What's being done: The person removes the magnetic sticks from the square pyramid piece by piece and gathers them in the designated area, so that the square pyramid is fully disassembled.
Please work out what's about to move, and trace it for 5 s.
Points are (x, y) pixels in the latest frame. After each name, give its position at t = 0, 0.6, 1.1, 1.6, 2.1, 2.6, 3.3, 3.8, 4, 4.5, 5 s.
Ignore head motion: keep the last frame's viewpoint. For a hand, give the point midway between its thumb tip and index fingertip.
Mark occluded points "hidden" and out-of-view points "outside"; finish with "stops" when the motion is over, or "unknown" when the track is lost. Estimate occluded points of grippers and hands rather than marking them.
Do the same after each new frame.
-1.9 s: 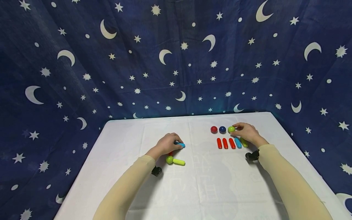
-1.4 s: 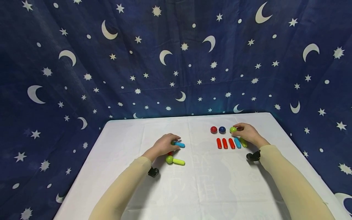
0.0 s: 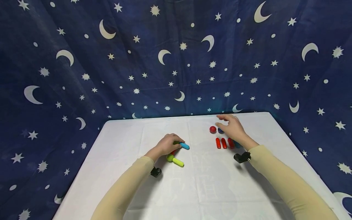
light blue magnetic stick: (185, 146) (184, 146) (186, 142) (186, 142) (188, 140) (198, 134) (245, 129) (250, 140) stops
lime green magnetic stick: (178, 163) (178, 162) (174, 162) (174, 162) (175, 162) (174, 162) (174, 162) (174, 162) (174, 162) (174, 162) (171, 161)
right hand: (218, 120) (187, 147) (188, 145) (188, 144) (190, 142) (200, 135) (247, 129) (253, 139) (252, 139) (253, 140) (250, 129)

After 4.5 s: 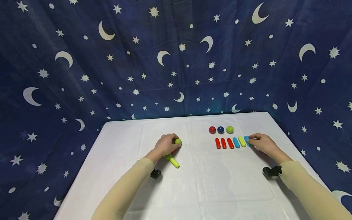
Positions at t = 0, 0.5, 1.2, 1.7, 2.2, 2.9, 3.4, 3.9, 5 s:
lime green magnetic ball: (178, 142) (179, 142) (187, 147) (187, 146) (187, 146) (187, 146) (187, 146) (189, 146) (239, 124)
lime green magnetic stick: (174, 163) (171, 161) (168, 158) stops
left hand: (180, 143) (182, 142) (184, 146) (182, 148) stops
right hand: (252, 140) (249, 129) (198, 141) (189, 146) (188, 147) (188, 147) (189, 147) (190, 148) (242, 125)

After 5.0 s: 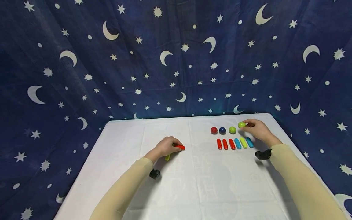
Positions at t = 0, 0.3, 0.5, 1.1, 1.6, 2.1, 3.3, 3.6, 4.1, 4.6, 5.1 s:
red magnetic stick: (181, 147) (181, 147) (181, 147) (181, 148) (181, 148) (181, 148) (188, 148) (188, 147) (189, 145) (197, 139) (234, 128)
lime green magnetic ball: hidden hidden hidden hidden (173, 145) (173, 146) (180, 145) stops
lime green magnetic stick: (168, 157) (168, 157) (168, 157) (168, 157) (167, 157) (168, 156) (175, 154) stops
right hand: (244, 126) (245, 129) (245, 130) (244, 130) (246, 127) (227, 121) (189, 151) (190, 150) (191, 148) (198, 140) (235, 127)

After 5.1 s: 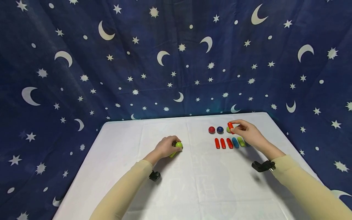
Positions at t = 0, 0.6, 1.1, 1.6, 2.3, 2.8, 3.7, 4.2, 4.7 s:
red magnetic stick: (231, 127) (255, 134) (255, 139) stops
lime green magnetic ball: (179, 145) (179, 146) (179, 146) (179, 145) (179, 145) (179, 145) (184, 147) stops
lime green magnetic stick: (173, 155) (173, 155) (173, 155) (173, 154) (173, 154) (173, 154) (178, 149) stops
right hand: (232, 126) (257, 133) (258, 138) (256, 138) (257, 138) (257, 138) (228, 127) (192, 145) (187, 148)

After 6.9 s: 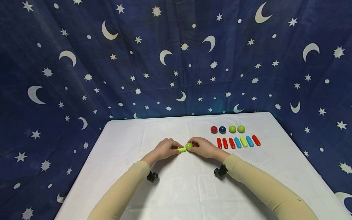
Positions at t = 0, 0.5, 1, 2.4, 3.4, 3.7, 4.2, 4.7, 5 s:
lime green magnetic ball: (189, 147) (189, 147) (207, 134) (252, 125) (249, 128) stops
right hand: (189, 148) (190, 149) (208, 135) (255, 126) (253, 129) (254, 130) (254, 130) (254, 130) (256, 127)

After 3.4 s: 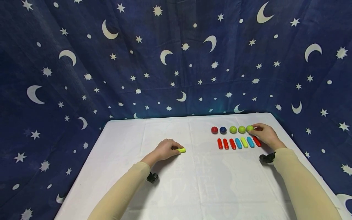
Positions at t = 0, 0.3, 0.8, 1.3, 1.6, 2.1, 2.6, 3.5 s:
lime green magnetic stick: (181, 150) (181, 150) (182, 150) (182, 150) (181, 150) (184, 150) (197, 147) (212, 142)
left hand: (183, 151) (183, 151) (183, 151) (183, 151) (182, 151) (184, 151) (198, 148) (211, 145)
right hand: (254, 130) (255, 130) (255, 130) (255, 130) (257, 128) (255, 125) (242, 131) (238, 141)

